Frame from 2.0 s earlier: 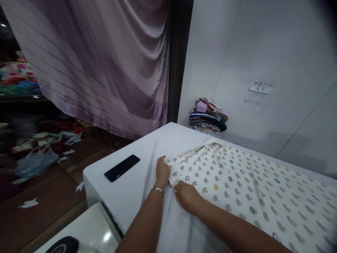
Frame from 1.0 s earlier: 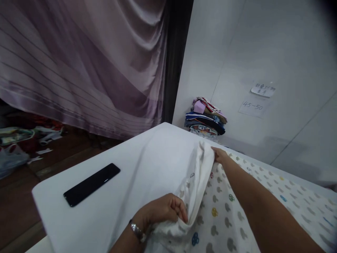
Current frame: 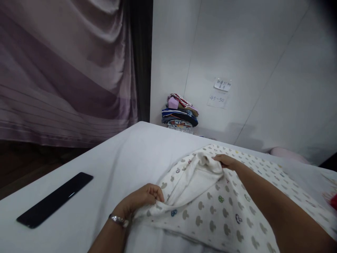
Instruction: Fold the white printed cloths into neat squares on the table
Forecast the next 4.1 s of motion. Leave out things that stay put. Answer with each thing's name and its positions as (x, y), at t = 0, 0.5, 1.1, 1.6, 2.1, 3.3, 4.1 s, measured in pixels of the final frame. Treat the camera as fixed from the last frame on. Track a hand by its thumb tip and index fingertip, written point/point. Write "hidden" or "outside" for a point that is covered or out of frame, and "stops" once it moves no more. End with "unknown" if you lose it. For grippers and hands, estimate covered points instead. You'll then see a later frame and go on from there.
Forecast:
white mushroom-print cloth: (226, 197) (236, 204) (233, 196) (212, 181) (178, 174) (167, 180) (211, 186)
left hand: (154, 205)/(162, 203) (152, 203)/(159, 200) (142, 188)/(148, 178) (116, 187)/(123, 175) (111, 197)/(119, 190) (119, 189)/(121, 186) (113, 190)/(114, 190)
right hand: (212, 157)/(216, 160) (222, 171)/(224, 169) (232, 136)/(231, 135) unknown

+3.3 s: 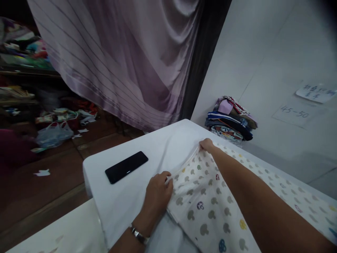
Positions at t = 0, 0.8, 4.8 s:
white mushroom-print cloth: (221, 197) (307, 252) (266, 207)

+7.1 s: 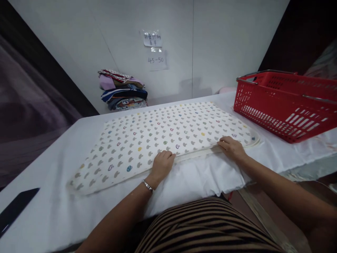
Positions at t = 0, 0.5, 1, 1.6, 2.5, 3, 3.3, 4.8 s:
left hand: (172, 157)/(173, 159) (169, 152)/(171, 155) (170, 161)/(175, 161) (171, 158)/(172, 161) (172, 166)/(174, 168) (167, 168)/(176, 167) (170, 168)/(176, 168) unknown
right hand: (220, 145)/(216, 146) (219, 142)/(216, 143) (219, 152)/(216, 155) (218, 149)/(214, 150) (228, 154)/(221, 154) (234, 154)/(229, 155) (217, 147)/(210, 146) (183, 111)/(185, 108)

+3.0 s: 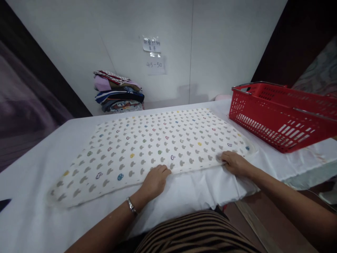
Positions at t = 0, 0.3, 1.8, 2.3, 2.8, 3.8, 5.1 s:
white mushroom-print cloth: (157, 142) (155, 142) (159, 137) (159, 137) (159, 137) (159, 137) (139, 135)
right hand: (230, 163)/(225, 165) (213, 156)/(206, 155) (181, 117)/(183, 114) (199, 114)/(202, 113) unknown

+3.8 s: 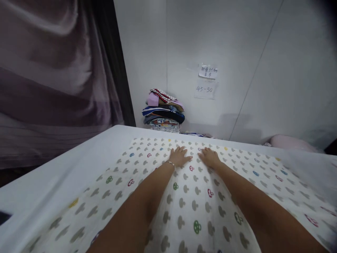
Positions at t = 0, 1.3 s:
white mushroom-print cloth: (195, 190) (178, 195)
left hand: (191, 156)/(187, 149) (101, 175)/(102, 174)
right hand: (198, 153)/(200, 148) outside/(143, 252)

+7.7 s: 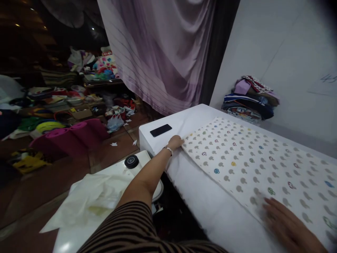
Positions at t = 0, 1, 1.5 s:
white mushroom-print cloth: (258, 165) (252, 157) hidden
left hand: (183, 142)/(181, 143) (189, 136)/(186, 136) unknown
right hand: (263, 218)/(256, 201) (224, 190)/(222, 173) (210, 154)/(211, 147)

